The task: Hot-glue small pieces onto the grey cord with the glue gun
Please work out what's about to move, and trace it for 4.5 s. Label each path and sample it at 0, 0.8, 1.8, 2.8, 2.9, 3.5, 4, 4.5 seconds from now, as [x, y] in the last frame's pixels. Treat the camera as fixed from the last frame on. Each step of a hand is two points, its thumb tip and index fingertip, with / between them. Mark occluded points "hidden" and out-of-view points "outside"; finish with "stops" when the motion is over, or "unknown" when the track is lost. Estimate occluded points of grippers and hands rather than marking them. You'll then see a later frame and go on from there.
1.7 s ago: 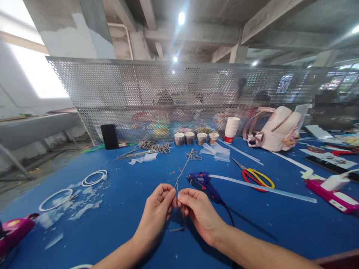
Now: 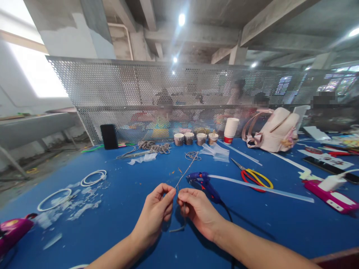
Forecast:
grey cord-wrapped wire: [178, 184] [187, 232] [153, 199] [142, 211] [143, 210] [165, 252] [143, 208] [149, 204]
left hand: [176, 189]/[173, 196] [171, 233]/[164, 237] [149, 208]/[145, 217] [139, 219]/[135, 227] [139, 222]/[135, 229] [157, 257]/[150, 262] [141, 218]/[141, 226] [148, 216]/[145, 223]
right hand: [177, 196]/[180, 201] [175, 222]/[175, 221] [153, 231]/[156, 231] [152, 238]/[149, 249] [153, 236]/[151, 244] [147, 237]/[149, 242] [153, 235]/[151, 245] [165, 234]/[163, 233]

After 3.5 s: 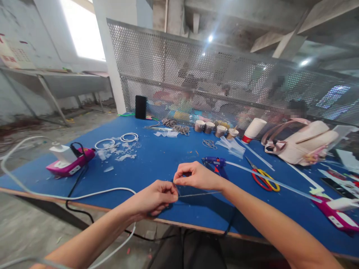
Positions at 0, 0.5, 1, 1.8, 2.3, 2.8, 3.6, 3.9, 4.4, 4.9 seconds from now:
grey cord-wrapped wire: [186, 196] [173, 165] [178, 164] [184, 150] [189, 155] [191, 158] stops
left hand: [181, 196]/[174, 198] [173, 170]/[170, 176] [178, 171]/[173, 175] [185, 153]/[182, 155] [189, 158]/[186, 160] [191, 163]/[187, 163] stops
right hand: [175, 184]/[175, 187] [178, 185]/[175, 190] [185, 187]/[183, 186] [214, 169]/[211, 168] [209, 171]/[208, 177] [207, 173]/[206, 179] [207, 174]/[206, 181] [207, 175]/[206, 182] [207, 175]/[210, 182] [207, 175]/[211, 181]

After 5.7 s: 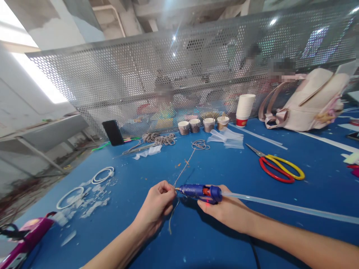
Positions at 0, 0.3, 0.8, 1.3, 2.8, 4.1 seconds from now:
grey cord-wrapped wire: [176, 182] [176, 181] [176, 182] [172, 178] [170, 178] [174, 182]
blue hot glue gun: [203, 193] [203, 193] [203, 193] [207, 169] [208, 177] [208, 177]
right hand: [201, 201]/[207, 210] [201, 201]/[206, 210] [201, 202]/[206, 212] [204, 174]/[204, 174] [170, 195]/[175, 199] [175, 195]/[179, 199]

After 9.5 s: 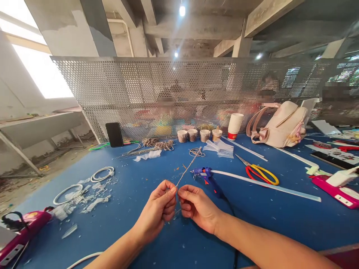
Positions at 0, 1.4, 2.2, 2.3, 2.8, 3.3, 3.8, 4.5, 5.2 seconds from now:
grey cord-wrapped wire: [180, 180] [169, 173] [172, 173] [173, 174] [172, 172] [177, 177] [178, 182] stops
blue hot glue gun: [205, 176] [205, 176] [205, 176] [205, 176] [204, 174] [203, 189] stops
left hand: [177, 186]/[172, 195] [169, 180]/[165, 188] [169, 181]/[168, 187] [170, 182]/[168, 188] [171, 180]/[168, 186] [176, 185]/[172, 188] [176, 189]/[171, 191] [176, 193]/[171, 193] [176, 194]/[171, 194]
right hand: [178, 191]/[182, 195] [177, 203]/[170, 210] [211, 195]/[213, 202] [217, 188]/[221, 191] [201, 181]/[201, 179] [199, 196]/[204, 206] stops

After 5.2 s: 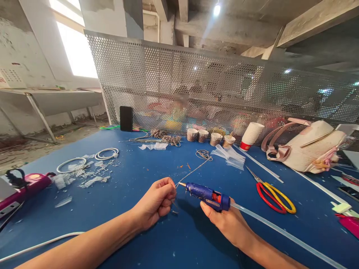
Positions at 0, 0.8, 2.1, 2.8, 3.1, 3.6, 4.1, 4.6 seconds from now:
grey cord-wrapped wire: [181, 180] [175, 172] [181, 183] [186, 183] stops
blue hot glue gun: [210, 197] [209, 180] [208, 184] stops
left hand: [176, 191]/[171, 190] [172, 183]/[166, 182] [176, 195]/[174, 198] [179, 187]/[178, 193] [179, 187]/[177, 192] [183, 187]/[179, 196] [180, 185]/[176, 193] [181, 187]/[177, 192]
right hand: [202, 202]/[206, 214] [204, 183]/[203, 183] [175, 191]/[175, 192] [181, 194]/[184, 201] [181, 194]/[184, 202] [182, 192]/[184, 199] [181, 193]/[185, 202] [180, 194]/[182, 201]

